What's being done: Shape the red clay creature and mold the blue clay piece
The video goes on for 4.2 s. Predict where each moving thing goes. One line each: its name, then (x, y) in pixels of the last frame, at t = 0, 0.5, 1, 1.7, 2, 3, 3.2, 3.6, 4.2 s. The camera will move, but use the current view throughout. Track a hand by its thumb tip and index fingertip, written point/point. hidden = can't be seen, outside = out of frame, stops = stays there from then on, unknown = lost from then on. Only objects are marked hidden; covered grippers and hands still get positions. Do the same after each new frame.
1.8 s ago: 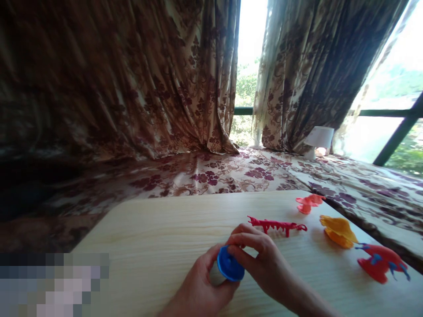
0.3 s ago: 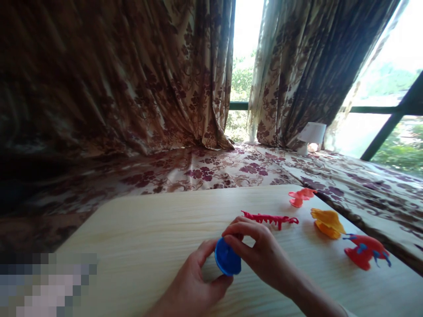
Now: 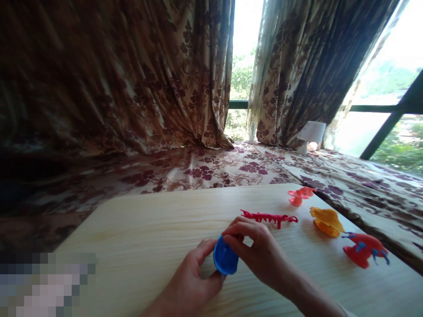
left hand: (225, 270)/(236, 244) (225, 274)/(234, 246) (227, 269)/(228, 242) (233, 264)/(234, 244) (229, 275)/(235, 246) (229, 270)/(229, 240) (229, 263)/(230, 243) (228, 261)/(231, 239) (230, 265)/(231, 238)

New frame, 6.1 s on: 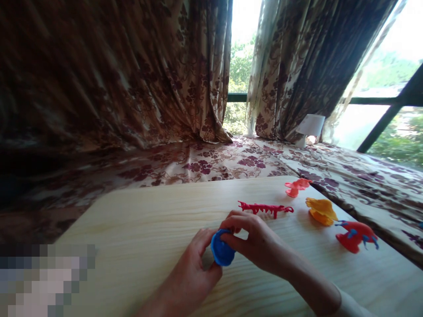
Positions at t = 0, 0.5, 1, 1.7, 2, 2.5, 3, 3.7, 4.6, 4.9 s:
blue clay piece on a gray base: (223, 247) (223, 245) (225, 252) (224, 241) (225, 249) (225, 242) (227, 250) (228, 254) (213, 233) (218, 243)
left hand: (216, 263)/(231, 235) (229, 253)/(232, 234) (219, 267)/(236, 238) (227, 253)/(229, 236) (225, 263)/(233, 237) (228, 256)/(231, 232) (230, 263)/(234, 232) (228, 270)/(236, 238) (222, 249)/(224, 231) (218, 255)/(221, 239)
right hand: (222, 238)/(220, 240) (224, 231)/(224, 236) (226, 239)/(219, 236) (228, 223)/(221, 222) (225, 235)/(220, 236) (224, 228)/(222, 232) (223, 237)/(222, 240) (223, 240)/(224, 244) (228, 227)/(219, 223) (224, 242)/(215, 242)

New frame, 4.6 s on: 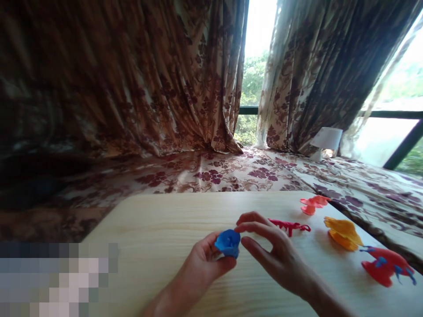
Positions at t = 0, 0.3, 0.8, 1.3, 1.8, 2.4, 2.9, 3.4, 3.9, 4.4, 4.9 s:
blue clay piece on a gray base: (227, 244) (232, 255) (231, 259) (228, 260) (227, 262) (228, 261) (237, 235) (238, 243) (232, 251) (235, 257) (232, 263)
left hand: (237, 262)/(238, 244) (232, 268)/(234, 251) (231, 275)/(233, 259) (224, 276)/(235, 259) (223, 276)/(233, 259) (220, 276)/(233, 258) (225, 256)/(226, 245) (230, 247)/(224, 248) (229, 260)/(230, 248) (235, 266)/(239, 258) (227, 274)/(241, 260)
right hand: (244, 239)/(235, 235) (238, 255)/(230, 254) (236, 261)/(231, 264) (233, 262)/(226, 270) (232, 263)/(227, 273) (235, 263)/(231, 273) (234, 235)/(229, 237) (236, 243)/(232, 250) (234, 255)/(227, 256) (237, 256)/(232, 258) (235, 264)/(229, 262)

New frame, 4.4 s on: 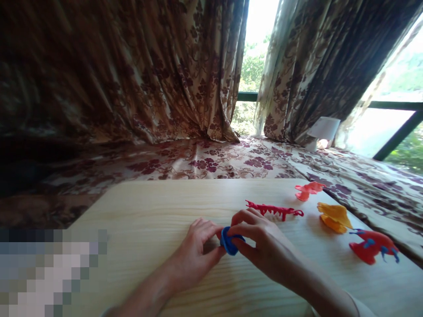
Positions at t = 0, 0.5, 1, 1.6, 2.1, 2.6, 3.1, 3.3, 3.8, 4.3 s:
blue clay piece on a gray base: (229, 240) (226, 246) (225, 246) (229, 242) (226, 248) (226, 249) (225, 249) (229, 242) (227, 244) (227, 246)
left hand: (229, 249)/(233, 242) (221, 256)/(235, 243) (221, 254)/(230, 247) (224, 249)/(224, 245) (224, 263)/(224, 243) (223, 265)/(230, 248) (224, 257)/(226, 244) (227, 257)/(230, 238) (227, 257)/(233, 244) (228, 258)/(233, 245)
right hand: (232, 240)/(226, 242) (229, 247)/(223, 245) (231, 241)/(223, 242) (234, 231)/(228, 234) (229, 247)/(228, 250) (232, 251)/(225, 253) (231, 244)/(224, 245) (236, 233)/(230, 230) (235, 244)/(224, 249) (232, 247)/(231, 253)

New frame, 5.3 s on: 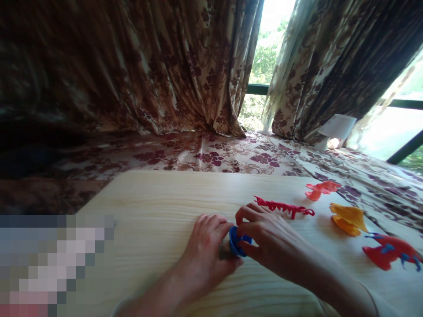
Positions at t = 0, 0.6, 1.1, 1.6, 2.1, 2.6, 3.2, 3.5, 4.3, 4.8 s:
left hand: (238, 259)/(239, 238) (242, 266)/(238, 241) (240, 257)/(238, 244) (239, 256)/(241, 245) (242, 259)/(241, 245) (243, 261)/(242, 245) (243, 263)/(243, 243) (241, 261)/(242, 245) (236, 257)/(242, 243) (238, 257)/(244, 247)
right hand: (241, 243)/(243, 247) (245, 246)/(240, 251) (243, 250)/(242, 253) (246, 246)/(242, 250) (247, 248)/(240, 253) (250, 247)/(241, 250) (250, 247)/(240, 255) (248, 246)/(242, 255) (247, 248)/(240, 255) (245, 247)/(242, 255)

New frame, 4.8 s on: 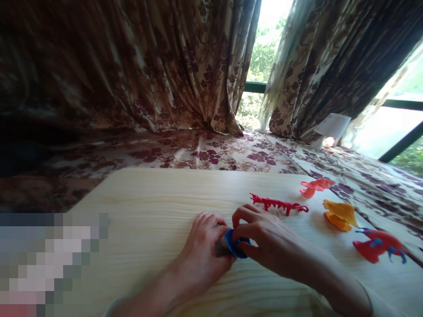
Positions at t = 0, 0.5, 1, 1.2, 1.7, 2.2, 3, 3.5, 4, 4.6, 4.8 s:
left hand: (232, 253)/(238, 244) (233, 253)/(238, 243) (234, 254)/(236, 242) (235, 255)/(233, 240) (237, 257)/(232, 243) (234, 255)/(233, 242) (234, 251)/(238, 241) (228, 246)/(234, 235) unknown
right hand: (239, 244)/(237, 252) (244, 240)/(235, 243) (242, 241)/(236, 243) (241, 244)/(239, 246) (237, 246)/(240, 251) (249, 221)/(245, 226) (242, 232)/(245, 242) (234, 237)/(227, 232) (236, 228)/(228, 228) (237, 230)/(236, 236) (236, 228)/(235, 239)

